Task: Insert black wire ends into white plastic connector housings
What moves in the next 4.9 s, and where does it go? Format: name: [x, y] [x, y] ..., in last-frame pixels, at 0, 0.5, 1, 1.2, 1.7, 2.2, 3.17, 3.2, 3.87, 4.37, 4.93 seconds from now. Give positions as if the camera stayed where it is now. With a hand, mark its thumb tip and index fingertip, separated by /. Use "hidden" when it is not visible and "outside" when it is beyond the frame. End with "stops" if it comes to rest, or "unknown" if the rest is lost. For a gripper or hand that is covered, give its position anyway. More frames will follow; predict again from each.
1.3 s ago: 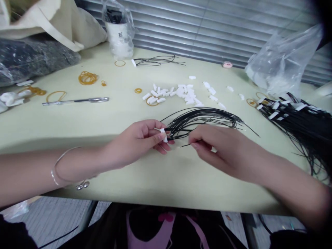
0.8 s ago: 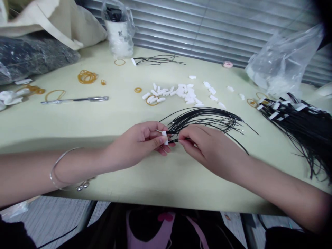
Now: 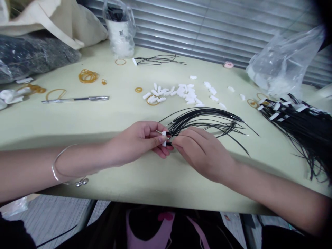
white connector with black wires: [164, 138] [160, 125] [162, 129] [162, 128] [164, 133] [163, 135] [163, 132] [163, 130] [169, 139] [173, 139] hidden
left hand: [170, 138]/[170, 139] [163, 124]/[164, 125] [165, 127]/[167, 128] [165, 128]/[166, 129] [168, 132]/[168, 131] [167, 135]/[168, 134] [166, 130]/[169, 130] [166, 129]/[168, 128] [171, 138]/[174, 135] [173, 135]/[177, 139] unknown
right hand: [177, 143]/[175, 145] [189, 134]/[184, 131] [183, 132]/[179, 132] [188, 133]/[183, 133] [183, 135]/[184, 140] [177, 140]/[177, 145] [250, 121]/[247, 120] [253, 123]/[251, 121] unknown

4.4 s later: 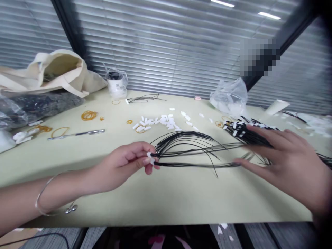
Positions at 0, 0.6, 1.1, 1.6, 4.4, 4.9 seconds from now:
white connector with black wires: [151, 158] [192, 130] [183, 130] hidden hidden hidden
left hand: [151, 156]/[154, 158] [195, 128]/[206, 130] [185, 128]/[196, 130] [148, 142]/[151, 149] [155, 134]/[154, 136] [158, 138]/[159, 142]
right hand: [240, 158]/[245, 146] [217, 160]/[202, 155] [232, 180]/[208, 180] [286, 131]/[288, 118] unknown

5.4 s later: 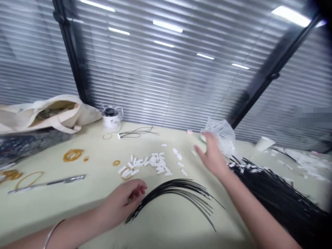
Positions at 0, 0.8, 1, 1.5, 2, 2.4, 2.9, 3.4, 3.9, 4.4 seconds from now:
white plastic connector housing: hidden hidden hidden hidden hidden hidden hidden hidden [158, 192] [148, 233]
pile of white connector housings: [148, 163] [153, 160] [153, 162] [158, 163] [159, 165] stops
yellow rubber band: hidden hidden hidden [129, 154] [133, 156] [136, 157] [122, 152] [110, 147] stops
left hand: [142, 193]/[145, 193] [135, 180]/[137, 165] [137, 178]/[135, 161] [148, 165]/[149, 154] [133, 165]/[142, 160] [140, 169]/[136, 174] unknown
right hand: [194, 151]/[198, 140] [192, 162]/[196, 153] [183, 155]/[185, 147] [168, 160]/[164, 151] [176, 164]/[173, 160] [174, 166]/[171, 164] [174, 163]/[172, 161] [179, 175]/[182, 175] [160, 187]/[158, 191] [156, 196]/[153, 193]

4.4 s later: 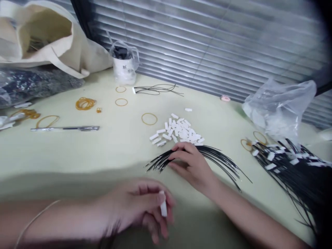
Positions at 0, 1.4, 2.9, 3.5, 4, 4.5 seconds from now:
white plastic connector housing: [163, 204] [161, 177] [158, 175] [160, 178] [160, 180] [158, 168]
thin black wire: hidden [200, 165] [206, 172] [205, 171] [202, 171] [195, 166]
left hand: [174, 193]/[175, 208] [163, 174]/[163, 178] [164, 173]/[162, 180] [165, 176]/[163, 180] [165, 179]/[164, 181] [161, 167]/[161, 171]
right hand: [173, 164]/[170, 160] [176, 174]/[173, 180] [185, 178]/[182, 182] [175, 176]/[172, 179] [171, 177]/[168, 181] [185, 195]/[181, 189]

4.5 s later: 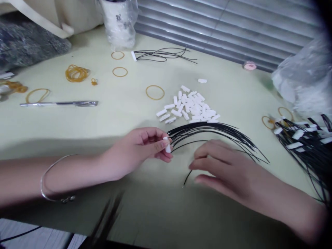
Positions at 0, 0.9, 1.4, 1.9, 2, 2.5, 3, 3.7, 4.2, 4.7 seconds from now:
white plastic connector housing: [167, 145] [171, 155] [170, 155] [171, 159] [170, 161] [174, 168] [171, 159] [168, 148] [167, 150] [159, 129]
thin black wire: [213, 142] hidden hidden hidden hidden [214, 165] hidden hidden hidden hidden
thin black wire: hidden hidden hidden hidden hidden hidden [219, 125] [215, 134] [205, 127] hidden
left hand: [171, 143]/[170, 148] [175, 154]/[174, 156] [175, 151]/[174, 157] [175, 156]/[174, 161] [174, 158]/[174, 162] [176, 171]/[177, 171] [174, 159]/[175, 161] [171, 145]/[173, 151] [170, 147]/[172, 152] [161, 127]/[164, 131]
right hand: [197, 171]/[192, 165] [188, 154]/[185, 158] [190, 150]/[186, 154] [182, 153]/[180, 158] [181, 155]/[180, 160] [180, 128]/[178, 129] [182, 125]/[177, 126] [185, 144]/[181, 147] [175, 143]/[174, 149] [182, 149]/[180, 150]

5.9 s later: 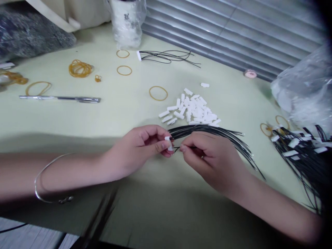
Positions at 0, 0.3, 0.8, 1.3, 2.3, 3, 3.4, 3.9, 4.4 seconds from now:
white plastic connector housing: [169, 143] [168, 144] [163, 133] [166, 138] [166, 140] [163, 133] [164, 134] [166, 137] [166, 137]
thin black wire: hidden hidden [214, 142] [217, 158] [211, 141] hidden hidden hidden hidden
left hand: [173, 142]/[172, 145] [172, 141]/[170, 144] [166, 130]/[165, 133] [170, 136]/[168, 138] [170, 137]/[170, 140] [167, 130]/[167, 133] [167, 130]/[168, 133] [169, 133]/[169, 136] [169, 135]/[169, 138]
right hand: [185, 149]/[185, 157] [181, 150]/[179, 155] [183, 146]/[181, 148] [183, 142]/[181, 145] [177, 145]/[175, 150] [180, 145]/[179, 147] [179, 146]/[177, 148] [186, 142]/[183, 146] [183, 143]/[179, 145]

